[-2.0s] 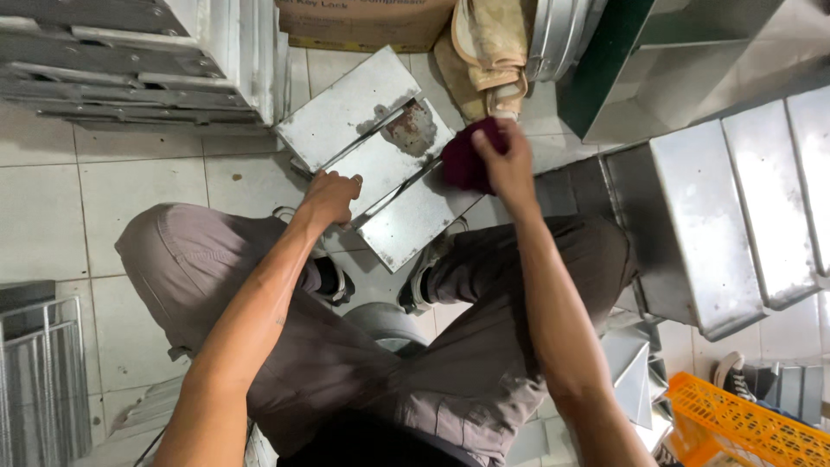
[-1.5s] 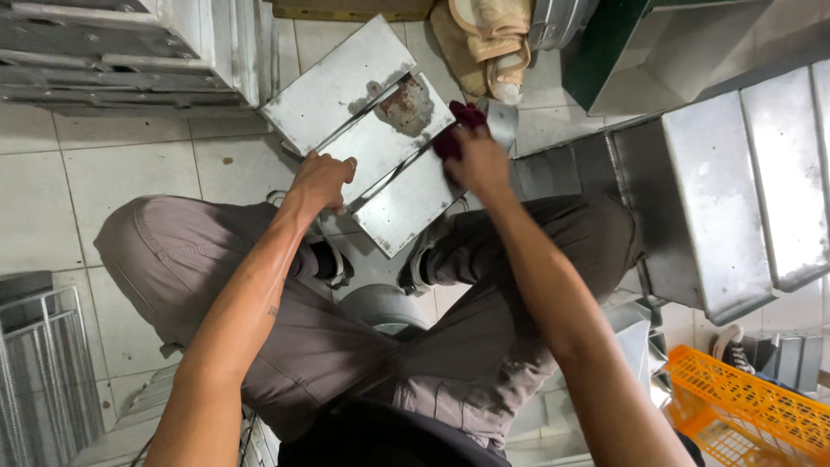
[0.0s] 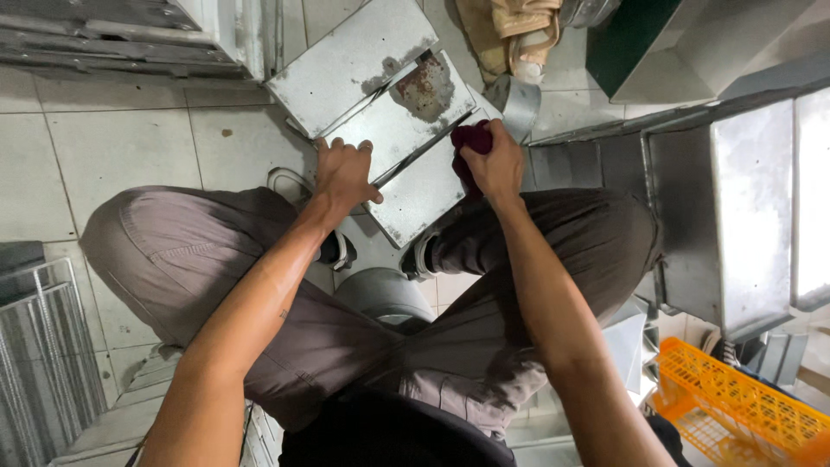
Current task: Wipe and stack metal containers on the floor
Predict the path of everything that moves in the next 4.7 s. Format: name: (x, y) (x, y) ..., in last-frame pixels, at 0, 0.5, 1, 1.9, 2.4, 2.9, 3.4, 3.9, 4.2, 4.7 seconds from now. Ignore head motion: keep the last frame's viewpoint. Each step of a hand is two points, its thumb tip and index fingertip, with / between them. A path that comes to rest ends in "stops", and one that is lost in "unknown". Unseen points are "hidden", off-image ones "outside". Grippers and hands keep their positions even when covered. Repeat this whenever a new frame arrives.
maroon cloth: (469, 145) (480, 160) (533, 191) (474, 197) (459, 190) (445, 188) (457, 176) (455, 190) (456, 178) (459, 186)
triple metal loaf pan with rust patch: (386, 123) (397, 117) (404, 126) (410, 123) (416, 125) (395, 121) stops
left hand: (379, 197)/(365, 148) (376, 194)/(363, 158) (388, 191)/(411, 135) (400, 215)/(411, 129) (405, 215)/(413, 131) (397, 221)/(357, 208) (396, 227)/(366, 211) (402, 228)/(372, 214) (400, 224)/(362, 207) (380, 226)/(359, 202)
right hand: (465, 147)/(482, 133) (454, 174)/(473, 153) (569, 158)/(586, 156) (436, 166)/(443, 158) (418, 192)/(426, 166) (414, 201)/(419, 166) (420, 177)/(423, 149) (396, 207)/(392, 177) (465, 153)/(481, 140) (456, 163)/(464, 146)

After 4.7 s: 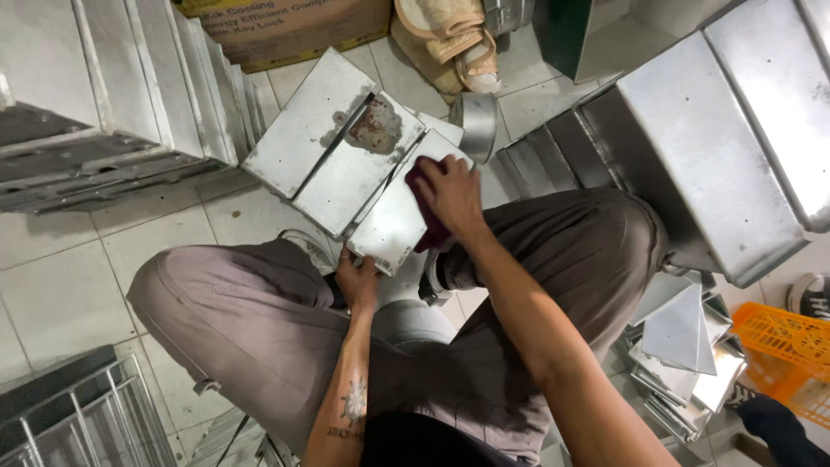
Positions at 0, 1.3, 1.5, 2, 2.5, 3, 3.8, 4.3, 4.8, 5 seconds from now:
maroon cloth: (428, 201) (439, 197) (451, 211) (429, 204) (418, 235) (412, 236) (403, 239) (382, 254) (379, 258) (394, 267)
left hand: (369, 257)/(348, 241) (376, 258)/(359, 248) (377, 258)/(361, 240) (372, 257)/(352, 248) (360, 253)/(362, 257) (356, 253)/(361, 249) (358, 255)/(360, 252) stops
right hand: (418, 181)/(421, 164) (400, 193)/(406, 184) (382, 208)/(388, 201) (413, 210)/(415, 202) (350, 237)/(350, 227) (347, 247)/(347, 232) (348, 245)/(349, 232) (362, 256)/(365, 244) (370, 259)/(366, 250) (383, 267)/(379, 258)

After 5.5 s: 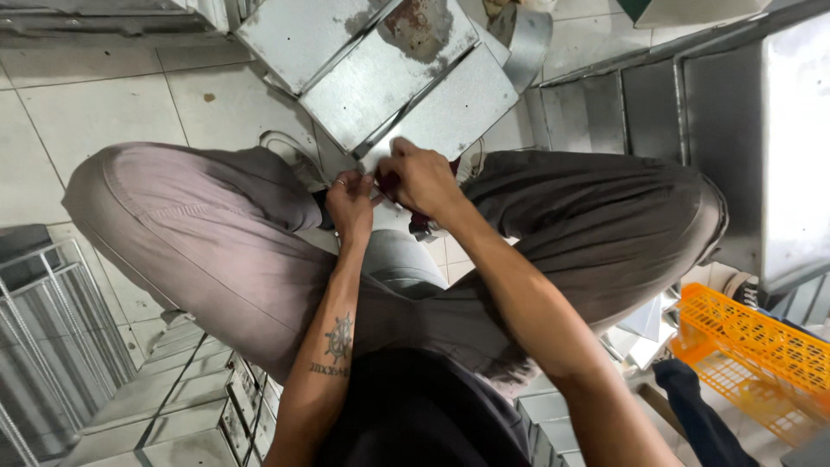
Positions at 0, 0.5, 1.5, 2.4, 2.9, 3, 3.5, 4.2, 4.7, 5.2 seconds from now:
maroon cloth: (405, 192) (427, 212) (407, 99) (414, 104) (472, 96) (498, 87) (513, 92) (489, 101) (464, 99) (451, 54)
triple metal loaf pan with rust patch: (386, 67) (387, 63) (381, 64) (381, 63) (387, 65) (383, 64) (388, 55) (380, 54) (383, 62) (366, 55)
left hand: (369, 177)/(366, 177) (372, 174)/(365, 174) (324, 125)/(324, 130) (322, 127)/(323, 128) (326, 123)/(317, 124) (325, 122)/(310, 118) (390, 148)/(369, 101) (366, 172)/(364, 99) (366, 184)/(364, 116) (361, 181)/(361, 127)
right hand: (392, 184)/(387, 178) (404, 210)/(416, 181) (308, 101)/(309, 80) (323, 122)/(324, 105) (373, 126)/(377, 109) (418, 75)/(427, 57) (449, 58)/(460, 39) (392, 136)/(389, 114) (379, 125)/(355, 100) (367, 64)/(352, 38)

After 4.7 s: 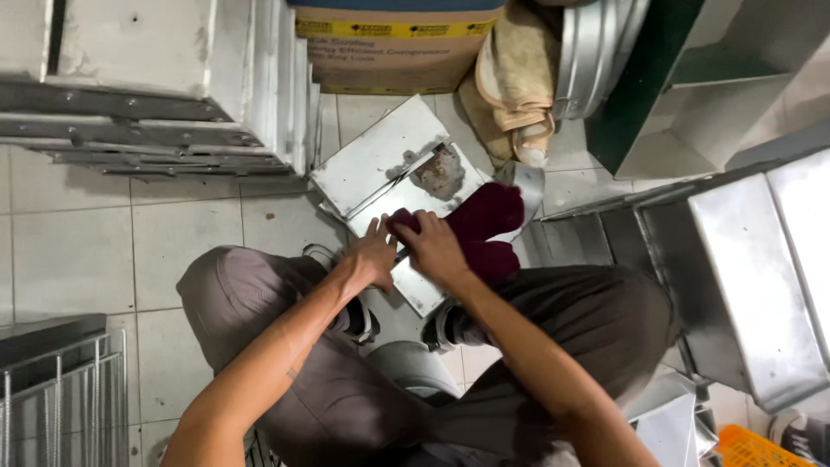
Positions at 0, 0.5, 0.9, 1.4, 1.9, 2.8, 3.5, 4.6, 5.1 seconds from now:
maroon cloth: (477, 231) (467, 199) (463, 193) (440, 186) (419, 172) (433, 192) (451, 224) (478, 254) (446, 255)
triple metal loaf pan with rust patch: (415, 201) (403, 196) (404, 199) (414, 205) (405, 200) (400, 203) (408, 213) (435, 232) (439, 228)
left hand: (393, 293)/(396, 239) (390, 290)/(393, 247) (391, 295)/(398, 252) (401, 293)/(410, 254) (394, 286)/(395, 249) (394, 248)/(382, 241) (327, 210)/(307, 176) (334, 237)/(334, 225) (345, 249)/(338, 246)
right hand: (410, 247)/(394, 228) (404, 203)/(395, 186) (404, 192)/(403, 180) (380, 173)/(379, 164) (370, 138)/(369, 125) (362, 210)/(352, 187) (391, 266)/(377, 244) (417, 262)/(424, 228) (350, 249)/(335, 239)

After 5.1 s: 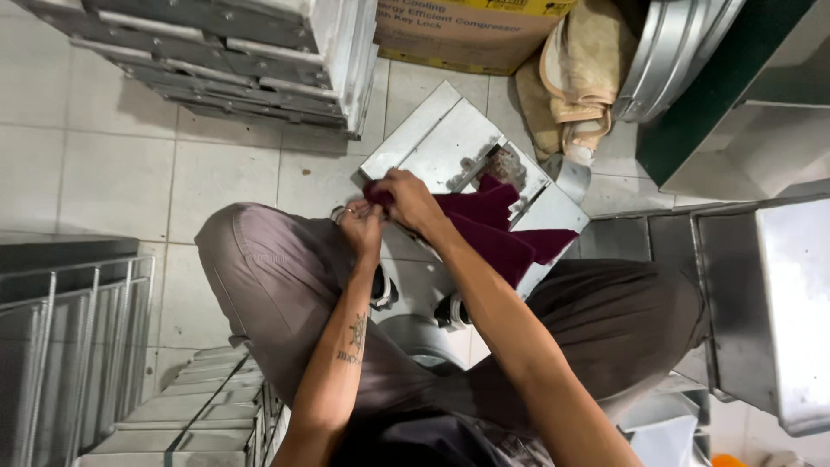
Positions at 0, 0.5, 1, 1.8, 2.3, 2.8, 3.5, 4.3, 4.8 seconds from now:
maroon cloth: (482, 227) (472, 221) (474, 224) (507, 231) (673, 201) (721, 193) (583, 165) (577, 176) (520, 183)
triple metal loaf pan with rust patch: (477, 201) (475, 201) (478, 199) (478, 205) (484, 185) (513, 128) (539, 170) (513, 156) (518, 164)
left hand: (381, 206)/(374, 202) (380, 202)/(373, 200) (379, 200)/(373, 199) (400, 198)/(371, 194) (405, 149)/(376, 120) (458, 158)/(432, 97) (485, 223)/(458, 168) (459, 216)/(439, 175) (465, 224)/(445, 178)
right hand: (389, 205)/(376, 193) (382, 192)/(377, 188) (385, 196)/(383, 184) (492, 206)/(495, 178) (698, 157)/(743, 148) (749, 160)/(783, 163) (587, 152)/(597, 148) (508, 179)/(494, 157) (516, 156)/(501, 143)

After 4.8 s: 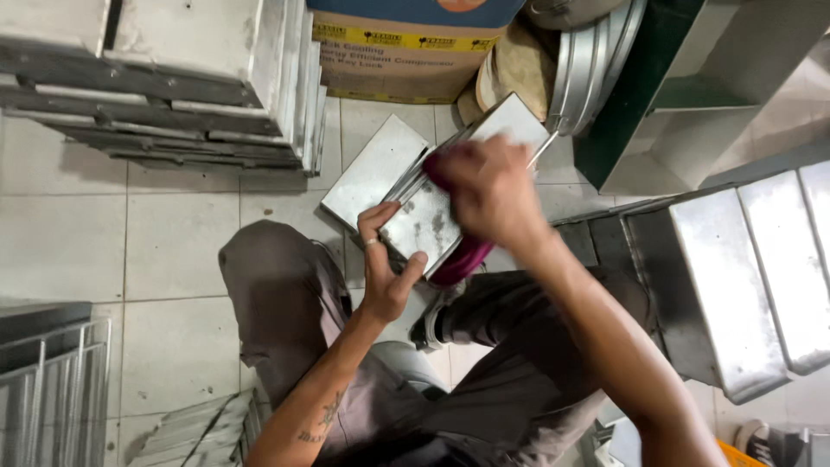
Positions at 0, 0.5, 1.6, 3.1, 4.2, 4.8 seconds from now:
maroon cloth: (464, 208) (488, 189) (583, 164) (460, 193) (463, 204) (459, 209)
triple metal loaf pan with rust patch: (460, 191) (446, 189) (462, 179) (441, 189) stops
left hand: (420, 250)/(396, 210) (412, 242)/(386, 202) (518, 126)/(482, 69) (513, 106)/(483, 85) (515, 114)/(483, 93) (514, 113)/(485, 90)
right hand: (458, 184)/(443, 174) (510, 125)/(512, 119) (643, 154)/(647, 146) (453, 181)/(464, 173) (462, 184)/(457, 185) (465, 189)/(468, 189)

